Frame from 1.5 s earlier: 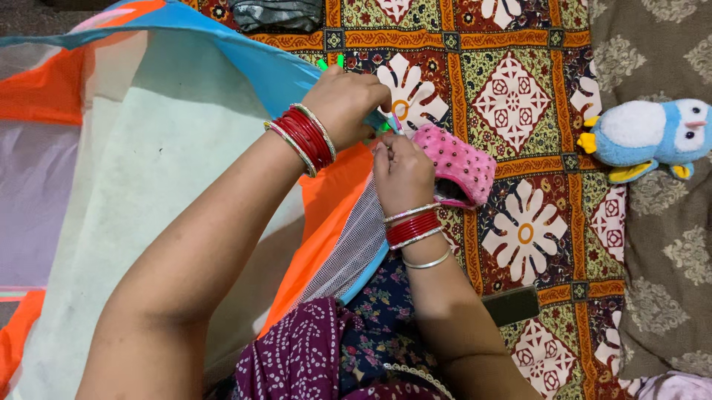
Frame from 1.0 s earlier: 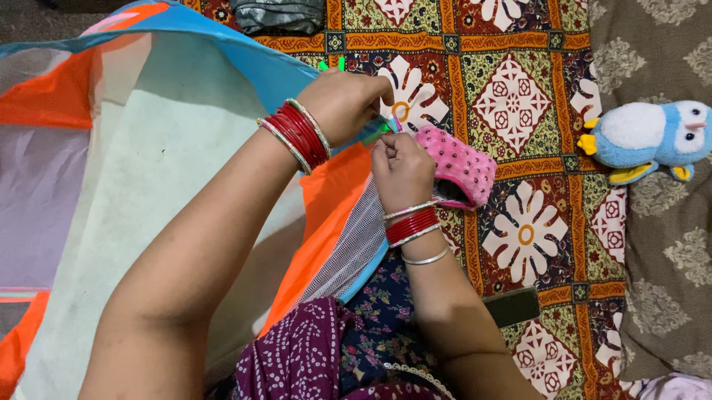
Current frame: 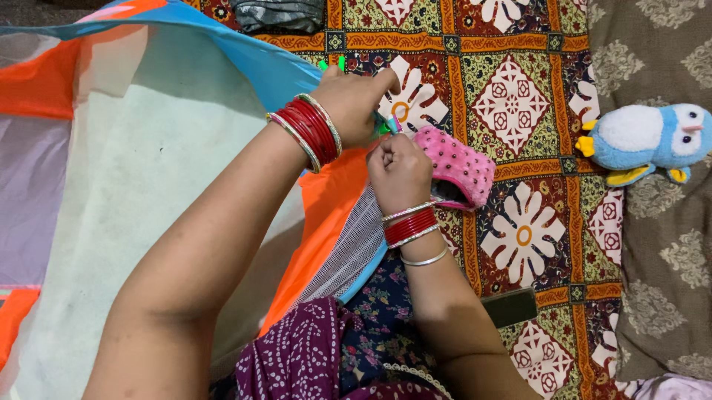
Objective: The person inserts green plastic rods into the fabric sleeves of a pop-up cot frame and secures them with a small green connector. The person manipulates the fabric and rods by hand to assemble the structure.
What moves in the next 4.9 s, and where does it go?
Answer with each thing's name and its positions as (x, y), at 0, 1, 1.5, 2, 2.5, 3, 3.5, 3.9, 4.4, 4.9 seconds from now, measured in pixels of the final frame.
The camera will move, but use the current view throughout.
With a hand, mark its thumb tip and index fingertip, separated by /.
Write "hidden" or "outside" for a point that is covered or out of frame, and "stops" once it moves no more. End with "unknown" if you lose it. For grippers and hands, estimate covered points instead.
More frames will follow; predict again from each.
left hand: (372, 131)/(390, 91) (366, 123)/(387, 91) (370, 116)/(387, 89) (369, 134)/(385, 93) (361, 129)/(387, 96) (358, 119)/(381, 98) stops

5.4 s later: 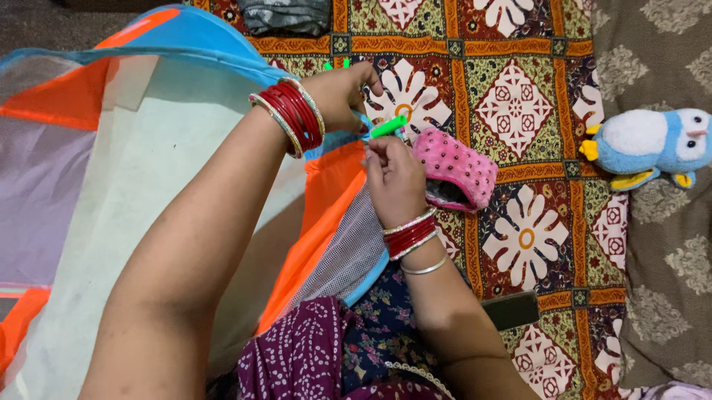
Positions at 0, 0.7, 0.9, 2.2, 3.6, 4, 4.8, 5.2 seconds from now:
blue and orange pop-up fabric cot: (167, 178) (164, 176) (163, 172) (153, 176) (162, 173) (164, 170) (162, 202) (160, 266)
green plastic rod: (387, 127) (386, 135) (385, 137) (385, 145) (378, 155) (378, 155) (371, 138) (374, 132)
sewing needle with white thread: (365, 140) hidden hidden (368, 122) (588, 128) (664, 182) hidden hidden
left hand: (363, 130)/(373, 92) (361, 138)/(371, 99) (361, 139)/(371, 100) (359, 141)/(372, 103) (345, 149)/(354, 121) (344, 148)/(353, 123) (348, 133)/(359, 103) (358, 134)/(370, 109)
right hand: (371, 152)/(372, 145) (378, 160)/(405, 120) (372, 158)/(401, 118) (378, 125)/(377, 126) (624, 135)/(622, 134) (701, 201)/(677, 193) (399, 138)/(399, 131) (377, 156)/(390, 148)

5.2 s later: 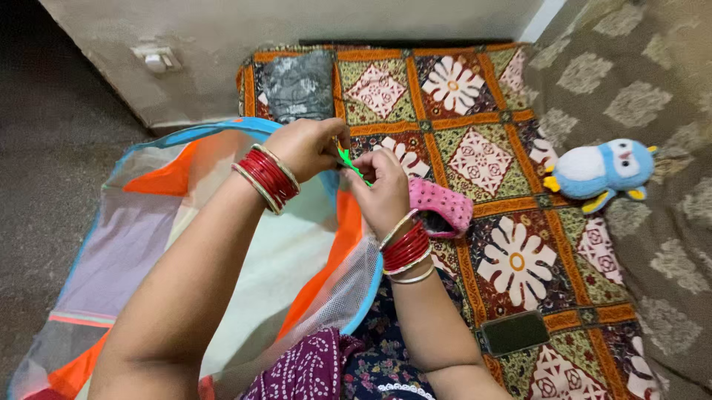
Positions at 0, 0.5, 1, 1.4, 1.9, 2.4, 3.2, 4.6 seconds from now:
blue and orange pop-up fabric cot: (206, 250) (169, 280) (116, 301) (182, 237) (214, 207) (214, 192) (204, 202) (213, 209)
green plastic rod: (346, 158) (356, 166) (368, 174) (379, 182) (382, 186) hidden hidden (386, 201)
left hand: (337, 162)/(342, 145) (337, 135)/(333, 126) (292, 65)/(286, 47) (368, 184)/(369, 175) (389, 216)/(392, 190) (412, 184)/(381, 157) (345, 218)/(350, 202) (396, 224)/(363, 177)
right hand: (349, 171)/(357, 166) (350, 135)/(360, 126) (312, 90)/(323, 78) (386, 190)/(392, 193) (390, 181)/(391, 180) (409, 168)/(398, 157) (400, 181)/(399, 177) (400, 181)/(405, 174)

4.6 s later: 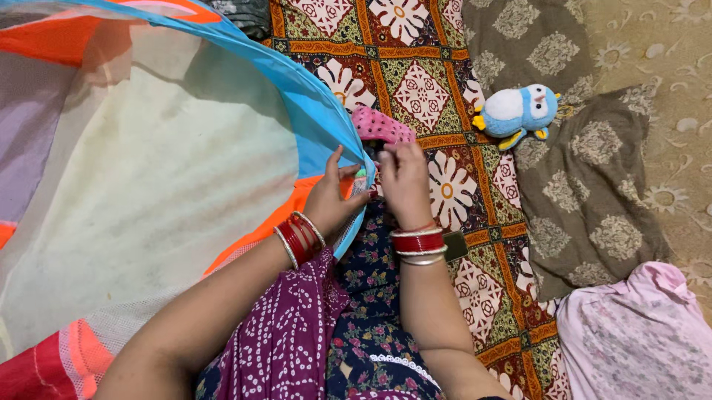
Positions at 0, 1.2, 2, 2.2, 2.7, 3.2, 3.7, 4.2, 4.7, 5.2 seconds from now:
blue and orange pop-up fabric cot: (167, 172) (193, 155) (91, 189) (63, 204) outside outside outside outside outside outside
green plastic rod: (360, 173) hidden hidden hidden hidden (64, 298) (39, 246) (56, 200) (79, 92) (94, 16)
left hand: (370, 196)/(337, 147) (176, 108)/(192, 64) outside outside outside outside outside (117, 231)/(30, 178) (98, 130)/(129, 130) (107, 67)/(134, 73)
right hand: (381, 154)/(385, 147) (327, 95)/(328, 74) (221, 202)/(216, 156) (187, 245)/(187, 191) (14, 221)/outside (102, 325)/(59, 305) (82, 282)/(5, 255) (81, 214)/outside (198, 86)/(140, 78) (241, 17)/(248, 23)

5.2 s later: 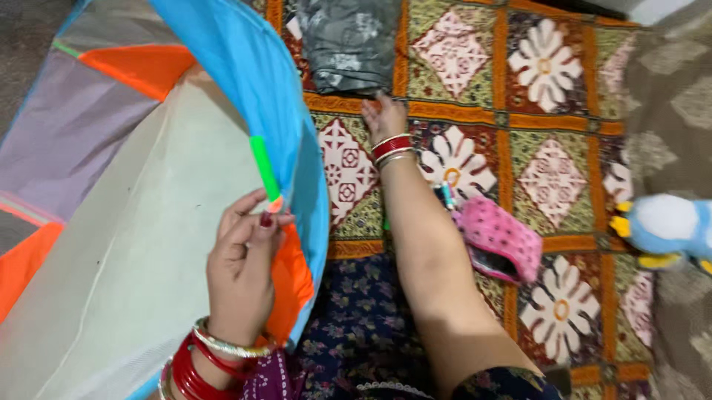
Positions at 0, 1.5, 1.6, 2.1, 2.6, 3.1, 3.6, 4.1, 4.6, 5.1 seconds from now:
blue and orange pop-up fabric cot: (156, 200) hidden hidden outside (162, 349) (71, 298) (438, 281) (364, 186) (315, 338) (268, 350)
green plastic rod: (265, 167) hidden hidden hidden outside outside outside (234, 302) outside (205, 354)
gray patterned folded cloth: (350, 42) outside outside outside stops
left hand: (267, 221)/(288, 218) outside outside (349, 375)/(370, 360) outside outside outside (197, 312)/(214, 303) (77, 374)/(121, 357) (133, 394)/(174, 372)
right hand: (379, 90)/(383, 93) outside outside (539, 285)/(519, 266) (312, 180)/(300, 175) (324, 116)/(312, 73) (615, 371)/(628, 322) (380, 303)/(391, 283) outside (145, 382)/(136, 379)

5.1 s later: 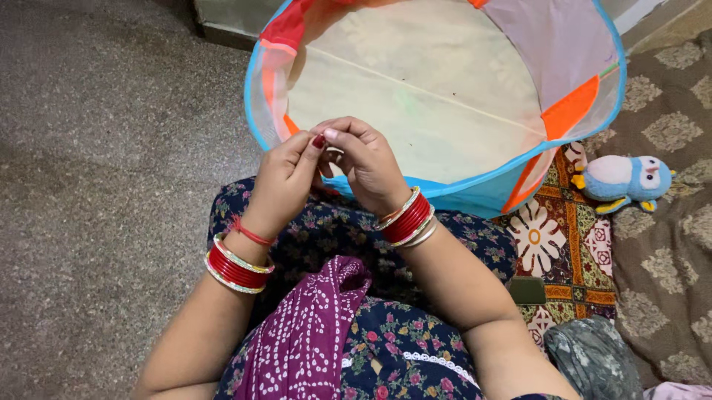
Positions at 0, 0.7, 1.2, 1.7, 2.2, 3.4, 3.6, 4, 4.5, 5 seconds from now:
blue and orange pop-up fabric cot: (428, 94) (399, 92) (405, 96) (392, 101) (394, 101) (389, 116) (412, 105) (432, 84) (393, 108) (389, 117)
green plastic rod: (314, 183) (310, 189) (289, 194) (271, 221) (274, 216) (265, 220) (265, 220) (266, 220) stops
sewing needle with white thread: (326, 140) (596, 16) (302, 183) (291, 183) (314, 196) hidden hidden hidden hidden hidden
left hand: (318, 143)/(331, 148) (284, 174)/(292, 175) (265, 193)/(244, 169) (257, 222)/(256, 193) (264, 212)/(262, 189) (264, 229)/(267, 219) (291, 189)/(291, 185) (356, 98)/(348, 108) (255, 229)/(261, 217) (253, 234)/(258, 226)
right hand: (332, 130)/(322, 132) (576, 15)/(576, 14) (315, 174)/(314, 171) (298, 186)/(296, 181) (320, 196)/(321, 194) (293, 236)/(291, 230) (320, 205)/(320, 201) (398, 144)/(402, 137) (281, 225)/(283, 221) (286, 243)/(287, 237)

